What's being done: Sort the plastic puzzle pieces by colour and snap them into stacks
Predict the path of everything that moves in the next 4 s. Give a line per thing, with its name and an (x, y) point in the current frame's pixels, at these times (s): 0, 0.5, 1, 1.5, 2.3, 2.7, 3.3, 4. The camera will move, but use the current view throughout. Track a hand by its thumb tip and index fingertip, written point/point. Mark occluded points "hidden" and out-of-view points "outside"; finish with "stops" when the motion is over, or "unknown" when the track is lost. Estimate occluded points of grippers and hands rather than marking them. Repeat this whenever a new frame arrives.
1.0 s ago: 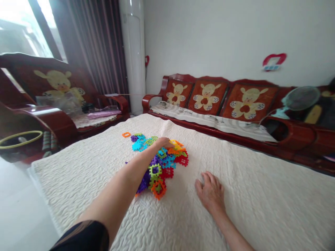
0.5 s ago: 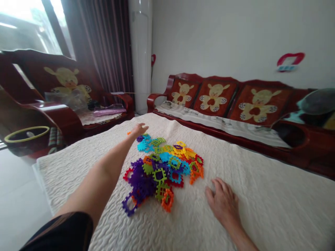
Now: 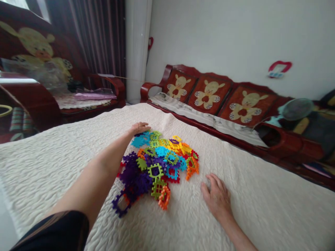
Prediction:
pile of colourful plastic puzzle pieces: (156, 164) (159, 169) (167, 179) (181, 181) (203, 198) (195, 194) (194, 192) (209, 186)
left hand: (150, 128)/(148, 125) (163, 139)/(161, 136) (176, 146)/(173, 144) (200, 157)/(195, 154) (168, 152)/(167, 149) (130, 162)/(131, 162) (146, 190)/(144, 177) (189, 179)/(188, 174)
right hand: (206, 183)/(206, 176) (204, 182)/(205, 176) (215, 186)/(214, 175) (252, 218)/(250, 209) (250, 215)/(248, 206) (242, 218)/(241, 203) (172, 246)/(173, 220) (206, 218)/(200, 203)

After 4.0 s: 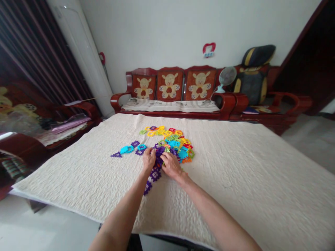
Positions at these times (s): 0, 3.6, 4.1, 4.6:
pile of colourful plastic puzzle pieces: (163, 148) hidden (173, 157) (172, 156)
right hand: (163, 164)/(159, 158) (197, 158)/(197, 155) stops

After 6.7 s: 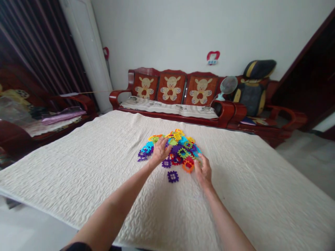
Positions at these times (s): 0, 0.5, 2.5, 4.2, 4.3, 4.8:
pile of colourful plastic puzzle pieces: (172, 149) (174, 149) (177, 150) (171, 160) stops
orange square frame puzzle piece: (188, 167) (188, 167) hidden (185, 182) stops
left hand: (169, 146)/(167, 139) (155, 144)/(154, 143) (164, 136)/(163, 135) (159, 133)/(160, 133) (158, 133)/(159, 133) (160, 134)/(161, 134)
right hand: (196, 160)/(198, 154) (190, 165)/(193, 159) (188, 141)/(189, 140) (170, 130)/(170, 131) (169, 129)/(170, 133) (165, 131)/(165, 134)

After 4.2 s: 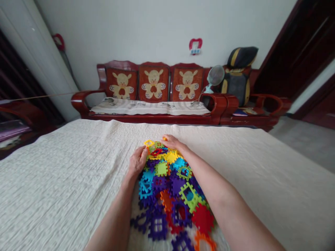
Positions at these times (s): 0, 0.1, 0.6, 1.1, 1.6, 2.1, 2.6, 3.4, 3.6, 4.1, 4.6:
pile of colourful plastic puzzle pieces: (169, 187) (170, 187) (170, 189) (172, 185) (173, 184) (175, 187) (177, 188) (177, 186) (177, 189) (173, 183) (173, 187)
orange square frame puzzle piece: (205, 243) (205, 243) (205, 243) (205, 243) (196, 228) (196, 237) (195, 238) (196, 235) (196, 238) (201, 217) (205, 225)
left hand: (146, 150)/(147, 147) (144, 149)/(146, 147) (147, 151)/(149, 148) (140, 152)/(144, 150) (161, 232)/(149, 193) (163, 230)/(152, 194) (161, 229)/(151, 195) (159, 228)/(149, 195) (158, 227)/(149, 195) (160, 228)/(149, 196) (150, 208)/(144, 188)
right hand: (160, 140)/(161, 140) (159, 139)/(162, 143) (155, 143)/(155, 147) (228, 199)/(219, 184) (191, 239)/(195, 197) (186, 249)/(194, 203) outside/(191, 207) (188, 241)/(199, 203) (187, 241)/(198, 204) (203, 220)/(199, 214) (208, 221)/(199, 221)

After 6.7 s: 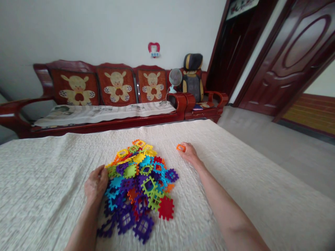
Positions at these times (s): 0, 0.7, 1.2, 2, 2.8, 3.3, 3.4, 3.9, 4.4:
orange square frame puzzle piece: (181, 148) (179, 143) (179, 143) (181, 141) stops
left hand: (105, 168)/(104, 167) (105, 169)/(105, 167) (105, 169)/(105, 167) (106, 169)/(105, 167) (105, 169)/(106, 166) (106, 169)/(107, 165) (106, 168)/(107, 165) (106, 168)/(107, 165) (109, 168)/(111, 164)
right hand: (180, 150)/(180, 145) (178, 145)/(181, 141) (178, 145)/(181, 142) (180, 143)/(183, 140) (173, 150)/(172, 148) unknown

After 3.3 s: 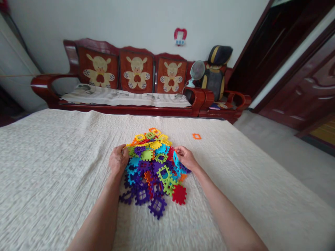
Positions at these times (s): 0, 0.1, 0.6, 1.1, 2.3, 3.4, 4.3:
pile of colourful plastic puzzle pieces: (153, 169) (153, 169) (153, 169) (153, 169) hidden (148, 163) (150, 164)
orange plastic puzzle piece: hidden hidden hidden hidden (191, 155) (195, 165) (194, 164)

